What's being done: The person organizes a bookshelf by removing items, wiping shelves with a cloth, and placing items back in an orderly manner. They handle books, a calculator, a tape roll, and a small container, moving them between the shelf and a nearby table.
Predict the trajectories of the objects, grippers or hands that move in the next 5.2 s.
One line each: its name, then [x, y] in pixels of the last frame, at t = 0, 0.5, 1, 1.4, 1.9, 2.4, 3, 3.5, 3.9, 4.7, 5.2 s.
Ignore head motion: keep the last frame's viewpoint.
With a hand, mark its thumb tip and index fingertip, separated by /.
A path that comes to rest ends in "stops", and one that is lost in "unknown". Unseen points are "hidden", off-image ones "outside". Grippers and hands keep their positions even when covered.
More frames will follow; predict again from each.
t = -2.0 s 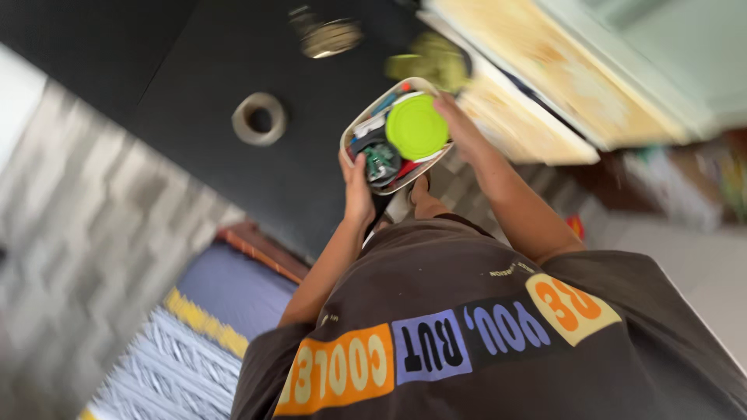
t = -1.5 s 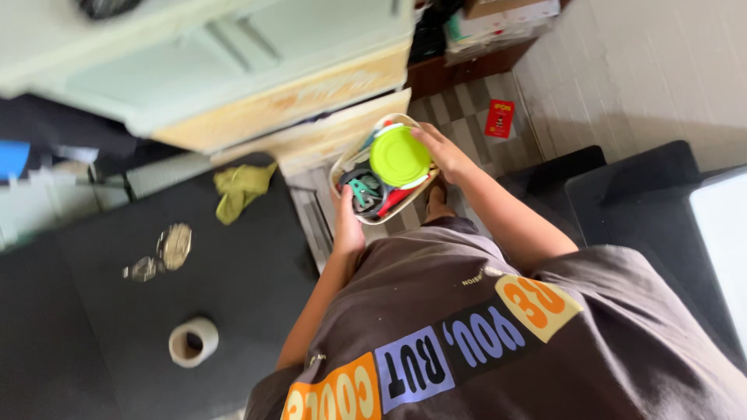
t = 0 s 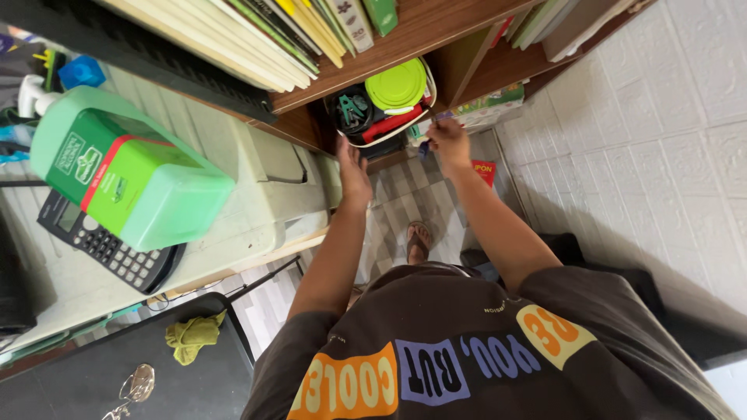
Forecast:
white basket of supplies with green lid: [381, 104] [378, 104] [380, 104] [380, 104] [388, 83] [383, 74] [366, 77] stops
roll of clear tape: outside outside outside outside outside outside outside outside outside [321, 310] [337, 280]
bunch of metal clips: [133, 388] [133, 388] [133, 388] [133, 388] [133, 388] [133, 388] [133, 388] [133, 388] [144, 401] [385, 232] [330, 111]
small blue item: [432, 135] [420, 110] [421, 110] [410, 85] stops
left hand: [342, 143]/[345, 135] [353, 150]/[351, 141] [359, 151]/[356, 144] [357, 151]/[359, 143] [372, 114]/[371, 104] [375, 93]/[358, 85] [357, 272]/[355, 249] outside outside [323, 334]/[310, 324] [347, 299]/[331, 297]
right hand: [428, 129]/[431, 126] [432, 94]/[437, 82] [426, 126]/[427, 105] [415, 136]/[411, 116] [413, 117]/[419, 86] [422, 155]/[425, 133] [360, 272]/[351, 262] [165, 401]/[126, 401] [157, 390]/[153, 387] [407, 241]/[405, 250] [347, 129]/[341, 130]

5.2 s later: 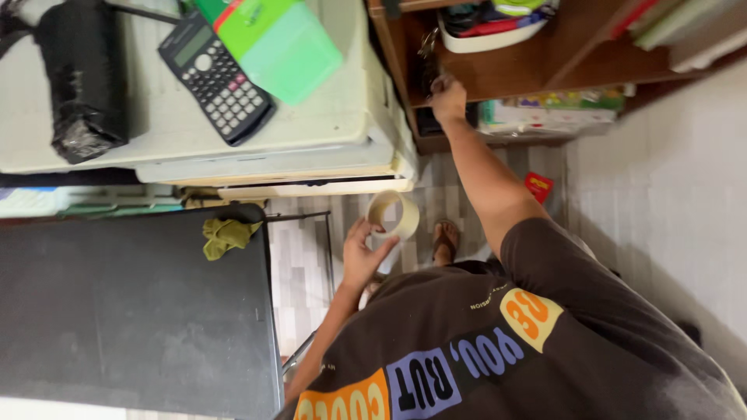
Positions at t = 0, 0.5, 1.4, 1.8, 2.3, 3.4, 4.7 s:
roll of clear tape: [392, 217] [386, 220] [530, 19] outside outside outside hidden
bunch of metal clips: [430, 61] [421, 37] stops
dark scientific calculator: [216, 78] [216, 78] [216, 78] [216, 78] [216, 78] [286, 212] [463, 113]
left hand: [395, 239]/[381, 232] [393, 244]/[378, 238] [463, 187]/[449, 136] [444, 200]/[425, 153] [438, 204]/[425, 163] [317, 252]/[311, 254] [445, 125]/[446, 121]
right hand: [438, 86]/[432, 86] [415, 42]/[430, 13] [534, 36]/[535, 34] outside [517, 29]/[526, 14] [324, 235]/[320, 203] [485, 131]/[480, 114]

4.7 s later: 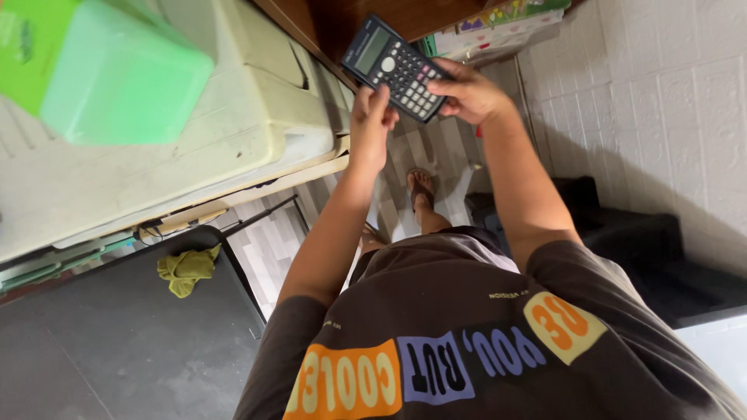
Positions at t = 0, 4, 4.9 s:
colorful children's picture book: [508, 14] [486, 55] [525, 178]
left hand: [381, 88]/[381, 81] [435, 185]/[432, 162] [462, 188]/[460, 163]
right hand: [428, 84]/[417, 63] [489, 56]/[487, 55] [512, 213]/[506, 177]

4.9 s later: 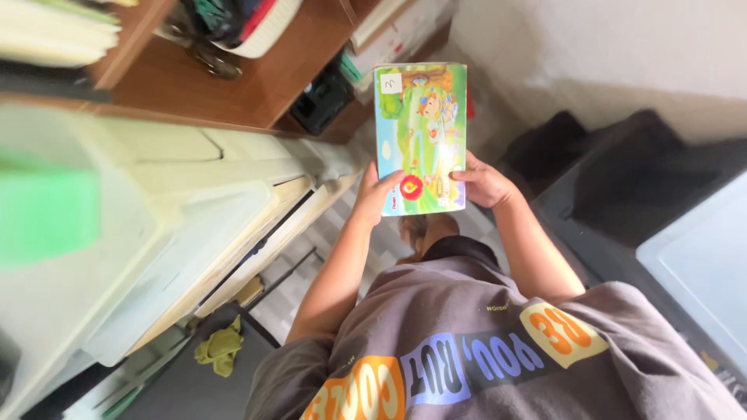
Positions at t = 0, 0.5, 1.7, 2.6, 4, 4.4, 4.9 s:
colorful children's picture book: [420, 139] [488, 67] outside outside outside outside outside
left hand: [402, 174]/[395, 153] [441, 81]/[438, 63] outside outside outside outside outside
right hand: [453, 175]/[440, 146] [528, 94]/[516, 71] outside outside outside outside outside

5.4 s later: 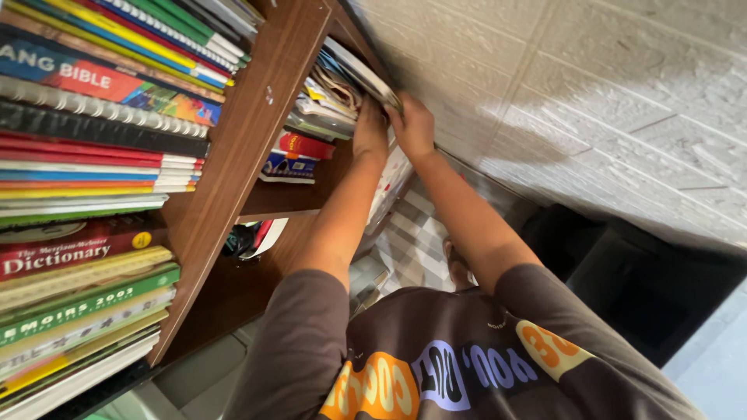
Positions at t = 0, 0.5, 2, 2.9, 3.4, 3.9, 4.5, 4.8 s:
cream perfume box with black strip: hidden hidden hidden [358, 181] [342, 191] [352, 189] [390, 194] [403, 195]
bundle of worn papers and folders: [330, 89] [344, 99] [351, 94] hidden hidden hidden hidden hidden
left hand: [384, 130]/[382, 104] [404, 218]/[395, 193] [392, 218]/[384, 200] [407, 284]/[403, 274] [390, 258]/[387, 249] [339, 206]/[335, 199] [341, 201]/[338, 197] [343, 195]/[335, 202]
right hand: [386, 106]/[395, 92] [403, 124]/[400, 104] [376, 142]/[378, 115] [399, 208]/[397, 205] [382, 169]/[376, 174] [370, 169]/[368, 168] [414, 185]/[419, 171] [424, 192]/[431, 176]

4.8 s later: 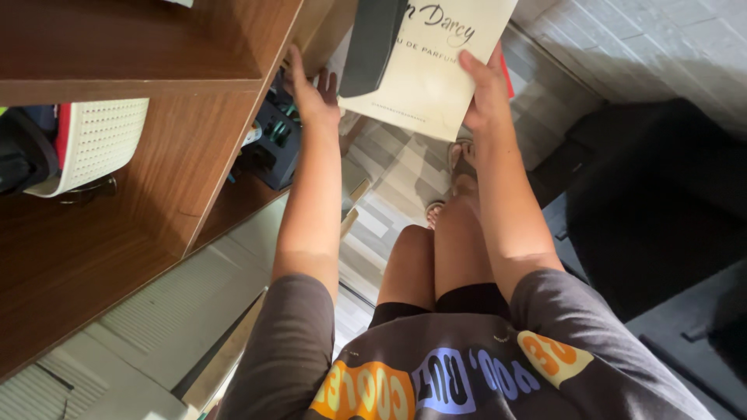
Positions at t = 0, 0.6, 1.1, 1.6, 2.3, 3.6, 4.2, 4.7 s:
cream perfume box with black strip: [418, 61] [477, 91] [530, 115] [585, 230] outside outside outside hidden
flat brown cardboard box: [321, 33] [331, 49] [352, 70] [386, 158] outside outside outside hidden
left hand: [296, 53]/[287, 69] [307, 53]/[318, 48] [345, 105]/[346, 98] [369, 213]/[368, 201] outside outside outside [374, 110]/[361, 60]
right hand: [462, 57]/[478, 21] [508, 94]/[522, 63] [550, 131]/[562, 91] [609, 222]/[613, 175] [575, 418]/[529, 352] outside [458, 309]/[454, 285] [458, 118]/[450, 111]

